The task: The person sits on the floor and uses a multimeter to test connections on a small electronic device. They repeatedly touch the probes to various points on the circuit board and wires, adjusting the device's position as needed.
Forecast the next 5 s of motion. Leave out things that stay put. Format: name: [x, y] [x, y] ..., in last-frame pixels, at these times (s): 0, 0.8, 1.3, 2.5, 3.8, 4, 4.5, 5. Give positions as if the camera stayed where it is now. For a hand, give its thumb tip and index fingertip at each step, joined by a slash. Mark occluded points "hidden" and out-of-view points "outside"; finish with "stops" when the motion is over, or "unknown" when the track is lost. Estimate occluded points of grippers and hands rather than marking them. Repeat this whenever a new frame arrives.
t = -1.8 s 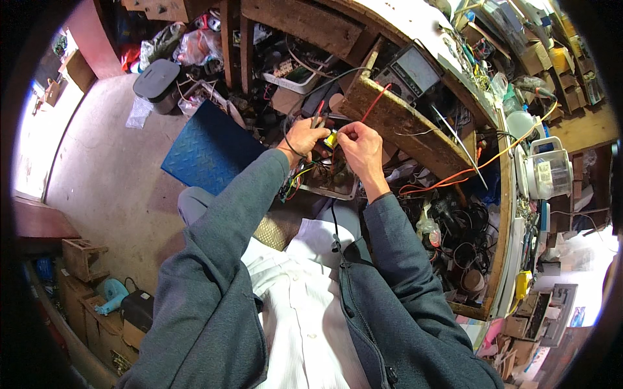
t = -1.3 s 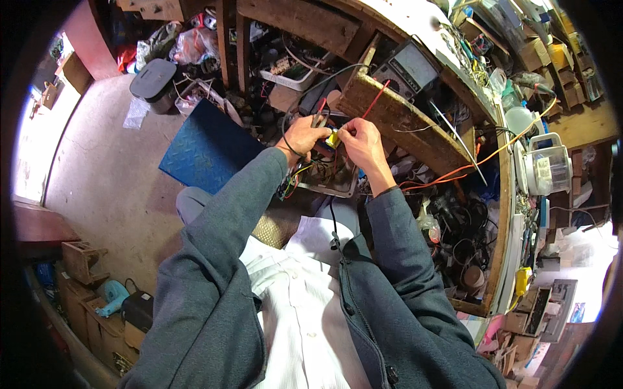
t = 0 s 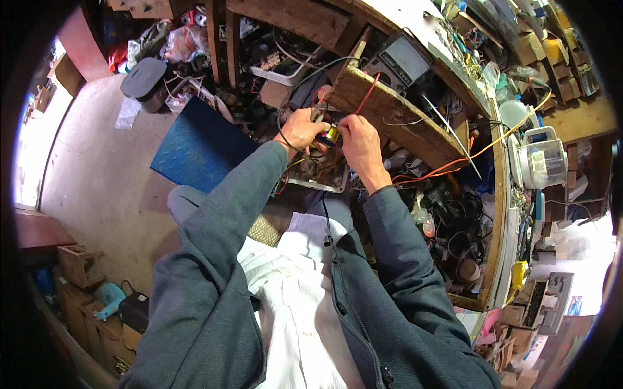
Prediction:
red and black multimeter probes: [317, 115] [309, 109] [299, 113] [300, 111] [302, 116] stops
yellow and blue battery: [329, 135] [319, 131] [313, 129] [312, 131] [318, 134] stops
left hand: [330, 125]/[329, 124] [316, 118]/[316, 114] [312, 120]/[312, 114] [309, 120]/[308, 116] [315, 126]/[315, 123] [317, 127]/[318, 124] stops
right hand: [341, 127]/[344, 125] [332, 124]/[335, 121] [322, 119]/[320, 115] [321, 126]/[315, 120] [326, 130]/[328, 129] stops

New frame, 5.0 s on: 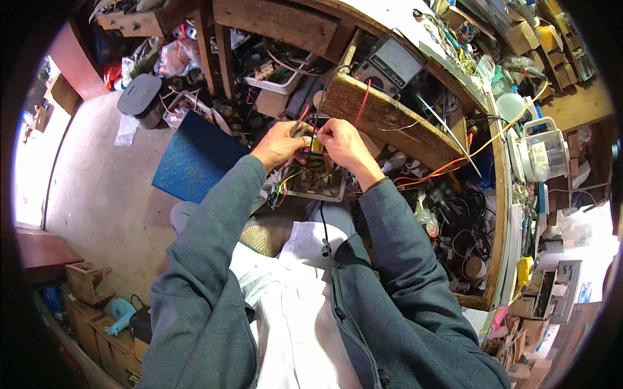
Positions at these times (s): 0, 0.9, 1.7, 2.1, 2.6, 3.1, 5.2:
red and black multimeter probes: [297, 129] [287, 129] [287, 132] [291, 124] [285, 121] [243, 114] [425, 116]
left hand: [312, 139]/[315, 134] [308, 137]/[309, 133] [306, 139]/[307, 134] [306, 134]/[305, 130] [297, 126]/[296, 120] [254, 106]/[255, 105] [308, 246]/[312, 224]
right hand: [322, 137]/[322, 138] [320, 139]/[320, 136] [394, 114]/[397, 113] [406, 125]/[405, 125] [382, 146]/[382, 147] [364, 154]/[364, 155] [452, 47]/[452, 50]

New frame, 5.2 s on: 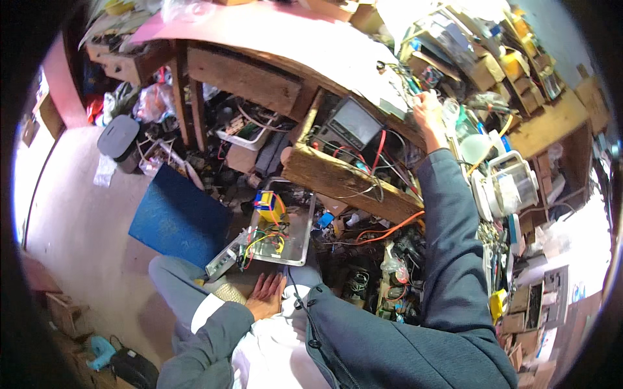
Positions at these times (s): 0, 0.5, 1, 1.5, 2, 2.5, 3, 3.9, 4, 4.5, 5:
metal scissors: hidden hidden [451, 79] [435, 131] [322, 207] [304, 209] [302, 208] [300, 206] stops
left hand: [280, 299]/[281, 279] [283, 303]/[287, 283] [287, 301]/[292, 279] [273, 307]/[272, 300] [269, 212]/[269, 182] [277, 211]/[277, 188] stops
right hand: [413, 95]/[413, 98] [403, 90]/[408, 93] [442, 78]/[441, 82] [450, 135]/[441, 134] [336, 214]/[333, 225] [311, 211]/[311, 225] [308, 211]/[309, 223] [305, 210]/[306, 222] stops

